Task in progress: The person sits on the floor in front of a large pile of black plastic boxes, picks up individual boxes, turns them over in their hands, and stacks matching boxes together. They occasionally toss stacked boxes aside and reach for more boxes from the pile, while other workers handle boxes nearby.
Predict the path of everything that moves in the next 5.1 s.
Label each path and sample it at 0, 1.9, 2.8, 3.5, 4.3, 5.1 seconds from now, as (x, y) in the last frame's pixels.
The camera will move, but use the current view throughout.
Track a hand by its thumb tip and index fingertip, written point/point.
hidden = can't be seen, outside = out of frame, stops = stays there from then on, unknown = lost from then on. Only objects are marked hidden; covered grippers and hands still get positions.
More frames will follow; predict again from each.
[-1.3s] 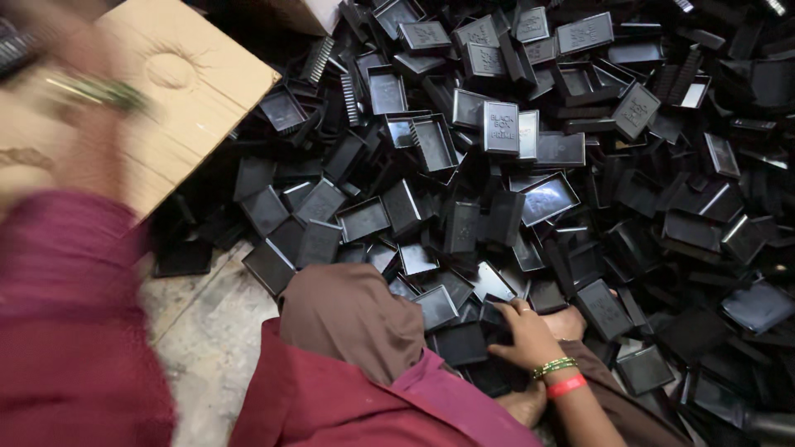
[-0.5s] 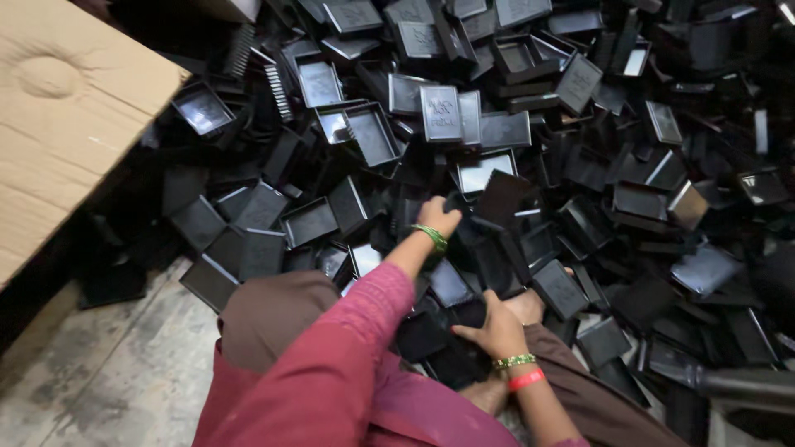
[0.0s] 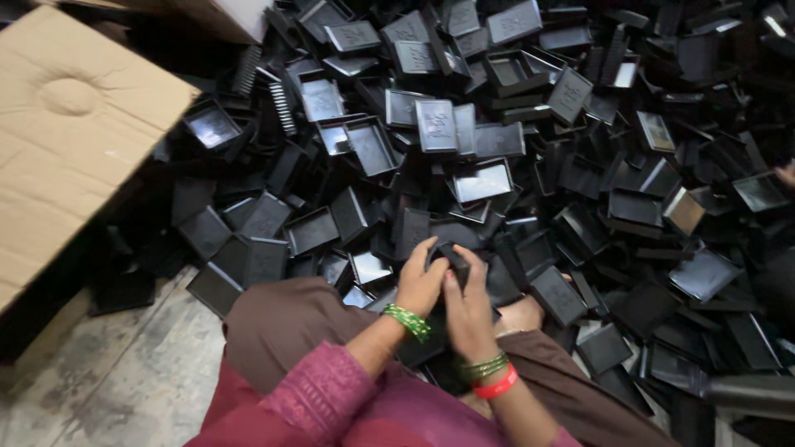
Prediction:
black plastic box half: hidden (462, 285) (460, 274) (485, 279) (452, 274) (452, 273)
black plastic box half: hidden (395, 308) (432, 303) (448, 271) (437, 268) (441, 268)
left hand: (442, 259)/(438, 239) (266, 71)/(226, 54) (429, 288)/(424, 277) (448, 278)/(431, 274) (448, 268)/(428, 239) (452, 266)/(434, 247)
right hand: (454, 275)/(461, 250) (459, 321)/(466, 279) (448, 256)/(448, 235) (473, 284)/(485, 280) (467, 258)/(451, 238) (468, 255)/(444, 238)

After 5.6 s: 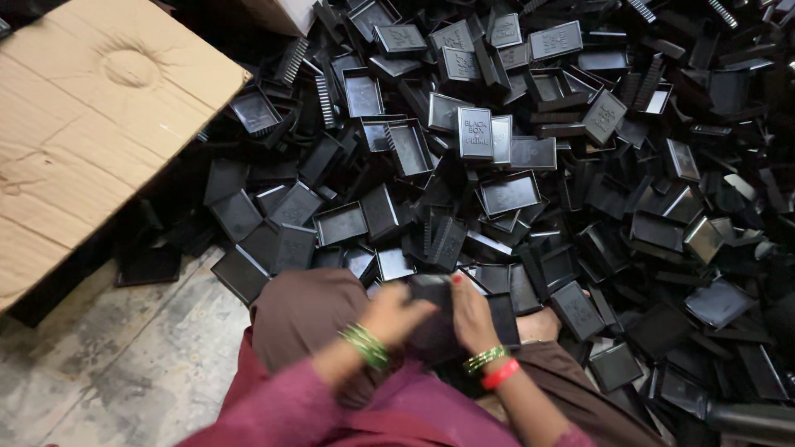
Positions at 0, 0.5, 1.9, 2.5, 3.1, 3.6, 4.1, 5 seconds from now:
glossy black box tray: (509, 195) (512, 193) (539, 344) (487, 271) (453, 294) (226, 197) hidden hidden
embossed black box lid: (475, 133) (475, 133) (488, 141) (465, 269) (439, 286) (221, 197) hidden hidden
black plastic box lid: hidden hidden hidden hidden hidden (474, 283) (467, 283) (509, 284)
right hand: (463, 279)/(459, 279) (515, 207)/(513, 201) (514, 357)/(547, 321) (492, 259)/(489, 232) (468, 280)/(456, 258) (421, 295)/(419, 270) (459, 300)/(467, 270) (504, 289)/(509, 260)

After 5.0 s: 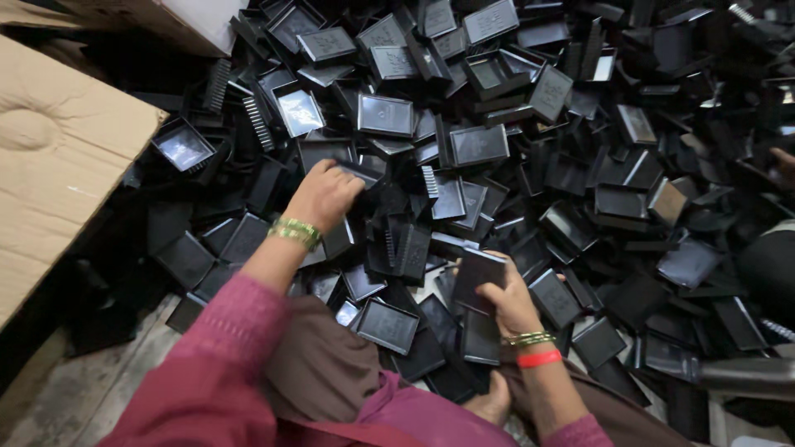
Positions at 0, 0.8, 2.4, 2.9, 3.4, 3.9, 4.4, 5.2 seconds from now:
ribbed black box tray: (354, 174) (389, 329) (121, 214) hidden hidden hidden hidden hidden
black plastic box lid: (478, 281) (404, 323) (126, 209) hidden hidden hidden hidden hidden
black plastic box lid: (388, 325) (388, 325) (388, 325) (385, 324) (472, 323) (501, 322) (437, 317) (424, 315)
ribbed black box tray: (445, 196) (445, 196) (445, 196) (445, 196) (449, 197) (444, 192) (415, 290) (411, 296)
left hand: (355, 196)/(360, 186) (373, 292)/(406, 297) (110, 217)/(116, 201) (273, 192)/(264, 157) (485, 223)/(483, 191) (455, 201)/(454, 197) (399, 270)/(411, 286) (409, 291)/(410, 273)
right hand: (476, 285)/(478, 254) (398, 304)/(403, 275) (414, 299)/(421, 295) (401, 351)/(403, 299) (468, 343)/(495, 300) (482, 341)/(500, 325) (429, 328)/(440, 282) (423, 326)/(436, 276)

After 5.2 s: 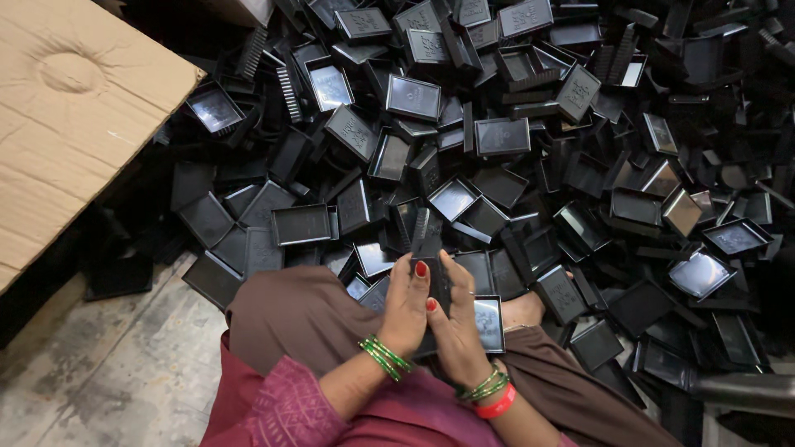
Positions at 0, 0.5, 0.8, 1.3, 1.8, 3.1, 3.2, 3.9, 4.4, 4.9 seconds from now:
black plastic box lid: (436, 283) (425, 290) (378, 290) hidden hidden hidden hidden hidden hidden hidden
ribbed black box tray: (424, 267) (420, 284) (370, 287) hidden hidden hidden hidden hidden hidden hidden
black plastic box tray: (486, 325) (486, 325) (486, 325) (487, 312) (493, 314) (486, 338) (490, 321) (446, 268) (444, 267) (421, 279)
black plastic box lid: hidden (472, 273) (472, 273) (472, 273) (470, 273) (377, 235) (363, 227) (426, 266) (437, 267) (418, 275)
left hand: (419, 268)/(420, 254) (412, 264)/(395, 276) (354, 257)/(345, 259) (239, 168)/(239, 164) (445, 290)/(457, 277) (347, 212)/(392, 214) (316, 192)/(381, 200) (403, 259)/(425, 245) (416, 259)/(432, 245) (421, 254)/(397, 249)
right hand: (430, 303)/(447, 256) (426, 316)/(425, 286) (412, 328)/(407, 294) (455, 320)/(468, 295) (482, 317)/(509, 292) (506, 327)/(514, 322) (509, 307)/(516, 301) (431, 285)/(454, 241) (447, 276)/(456, 237) (422, 292)/(425, 268)

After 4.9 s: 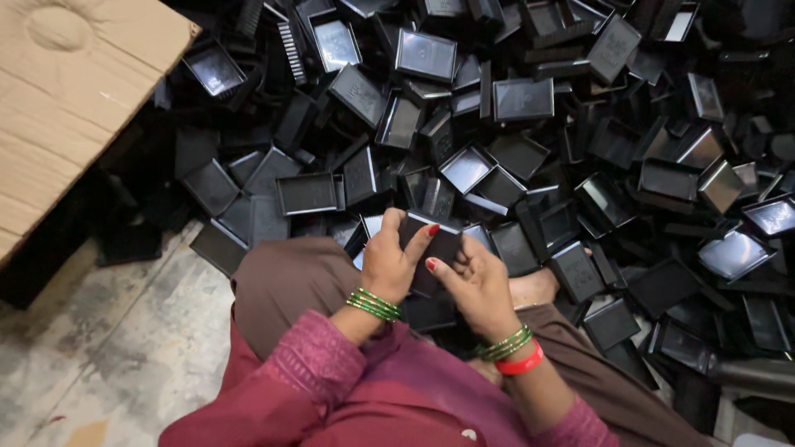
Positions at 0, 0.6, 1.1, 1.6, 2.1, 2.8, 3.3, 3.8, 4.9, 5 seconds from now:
black plastic box tray: (431, 255) (508, 347) (469, 357) (561, 322) (489, 354) (480, 354) (449, 313) (458, 313) stops
black plastic box lid: (429, 250) (503, 340) (465, 347) (554, 316) (486, 353) (480, 353) (447, 312) (453, 310) stops
left hand: (433, 228)/(407, 222) (415, 301)/(405, 302) (432, 184)/(423, 192) (426, 331)/(417, 325) (459, 319)/(482, 315) (423, 161)/(434, 149) (429, 288)/(430, 270) (434, 257)/(439, 242) (491, 363)/(499, 371) (479, 378)/(488, 376)
right hand: (433, 267)/(437, 243) (526, 315)/(496, 313) (463, 305)/(464, 294) (590, 270)/(560, 274) (479, 353)/(492, 324) (475, 350)/(487, 343) (448, 280)/(464, 291) (463, 276)/(477, 266) (481, 242)/(490, 233) (483, 243)/(493, 230)

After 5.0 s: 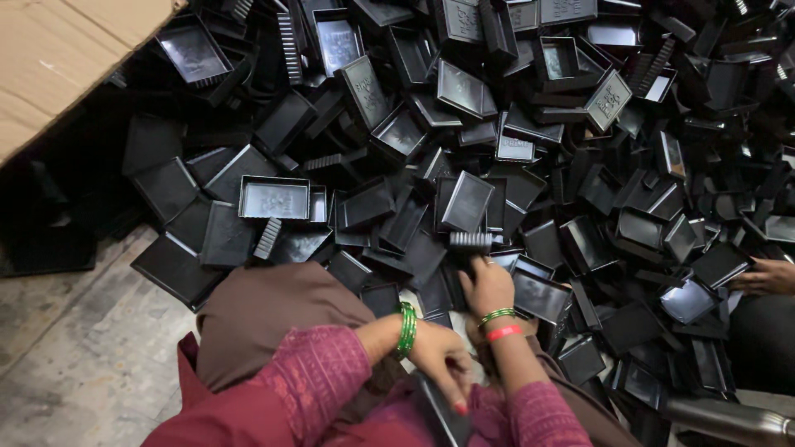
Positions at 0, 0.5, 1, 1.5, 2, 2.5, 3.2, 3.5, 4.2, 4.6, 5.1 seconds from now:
ribbed black box tray: (470, 245) (527, 268) (446, 252) (444, 268) (445, 259) (453, 303) (454, 357) stops
black plastic box lid: (443, 406) (452, 281) (436, 267) (439, 272) (442, 263) (449, 302) (454, 357) stops
ribbed black box tray: hidden hidden hidden hidden hidden hidden (394, 265) (413, 304) (443, 236) (407, 191) (406, 198)
black plastic box half: hidden hidden hidden hidden hidden hidden (492, 264) (509, 263) (461, 242) (536, 245) (486, 194)
left hand: (454, 413)/(460, 409) (466, 259)/(479, 263) (432, 226)/(451, 235) (435, 240)/(451, 247) (442, 249)/(449, 242) (455, 304)/(434, 304) (409, 306)/(418, 301) (404, 310)/(408, 296) (448, 248)/(417, 219) (412, 207)/(403, 193) (410, 204)/(404, 188)
right hand: (459, 268)/(469, 256) (552, 249)/(555, 227) (437, 259)/(464, 230) (449, 245)/(454, 229) (457, 244)/(452, 224) (472, 280)/(468, 283) (463, 268)/(479, 262) (492, 261)/(498, 254) (466, 241)/(457, 223) (518, 237)/(543, 222) (459, 197)/(497, 167)

